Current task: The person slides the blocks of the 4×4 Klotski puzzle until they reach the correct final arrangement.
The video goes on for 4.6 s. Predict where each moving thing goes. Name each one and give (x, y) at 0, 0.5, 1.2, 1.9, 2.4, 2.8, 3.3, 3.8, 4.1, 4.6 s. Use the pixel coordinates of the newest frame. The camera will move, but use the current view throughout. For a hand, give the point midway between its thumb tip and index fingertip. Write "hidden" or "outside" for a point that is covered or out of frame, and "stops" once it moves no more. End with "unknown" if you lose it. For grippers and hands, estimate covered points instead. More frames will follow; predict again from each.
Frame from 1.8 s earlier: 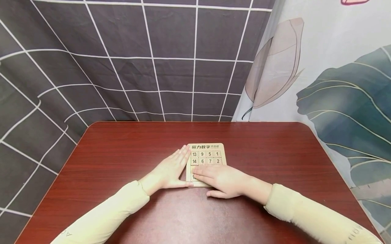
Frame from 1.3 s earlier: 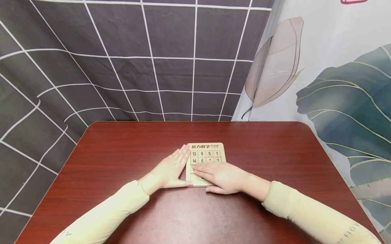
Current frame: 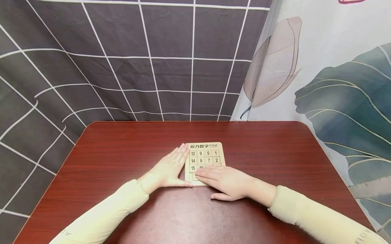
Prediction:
wooden tile number 3: hidden (216, 167) (216, 167) (216, 167) (216, 167) (216, 167) (217, 168) (217, 172) (217, 175) (218, 176)
right hand: (206, 188) (208, 189) (216, 189) (224, 184) (228, 187) (221, 187) (224, 181) (225, 185) (227, 189) (223, 172)

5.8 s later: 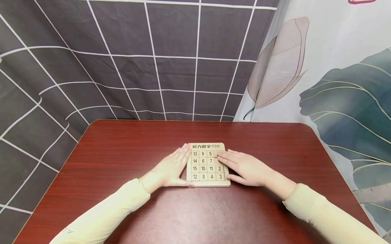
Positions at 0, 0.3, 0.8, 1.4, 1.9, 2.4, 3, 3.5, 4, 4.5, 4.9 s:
right hand: (224, 168) (224, 162) (225, 170) (220, 165) (218, 164) (221, 163) (208, 163) (216, 163) (204, 163) (204, 165) (208, 165)

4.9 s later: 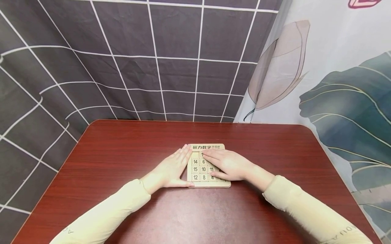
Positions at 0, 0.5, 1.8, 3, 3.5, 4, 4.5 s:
wooden tile number 12: (195, 178) (195, 178) (195, 178) (196, 177) (195, 170) stops
right hand: (209, 166) (202, 174) (203, 179) (204, 189) (203, 181) (211, 186) (206, 188)

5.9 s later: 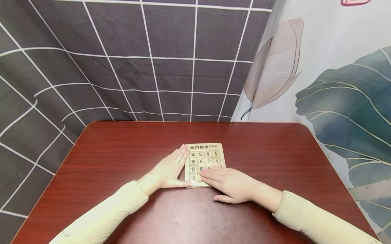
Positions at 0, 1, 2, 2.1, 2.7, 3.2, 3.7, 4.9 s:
wooden tile number 2: hidden (217, 169) (218, 169) (217, 169) (218, 177) stops
wooden tile number 1: (216, 161) (216, 161) (216, 161) (216, 161) (216, 161) (216, 162) (217, 167) (218, 169)
right hand: (209, 188) (225, 189) (226, 179) (227, 181) (228, 188) (224, 172) (226, 177) (224, 170)

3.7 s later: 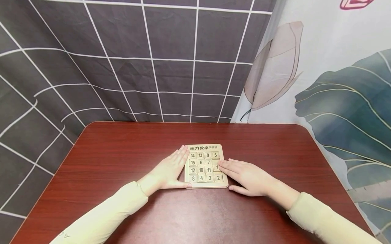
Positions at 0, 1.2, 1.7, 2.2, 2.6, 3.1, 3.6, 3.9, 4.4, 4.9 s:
right hand: (226, 178) (224, 171) (223, 170) (215, 165) (222, 165) (212, 165) (208, 166) (215, 165) (208, 166) (200, 166)

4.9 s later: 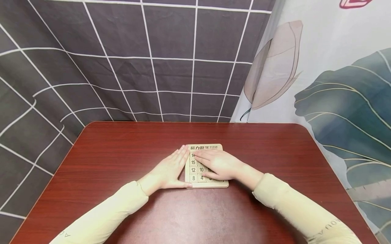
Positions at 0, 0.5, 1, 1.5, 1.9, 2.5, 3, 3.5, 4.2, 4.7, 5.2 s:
wooden tile number 14: (193, 155) (194, 155) (194, 155) (198, 156) (201, 155) stops
right hand: (200, 166) (201, 165) (201, 165) (204, 163) (207, 165) (201, 171) (199, 164) (202, 179) (201, 172) (202, 186) (202, 180)

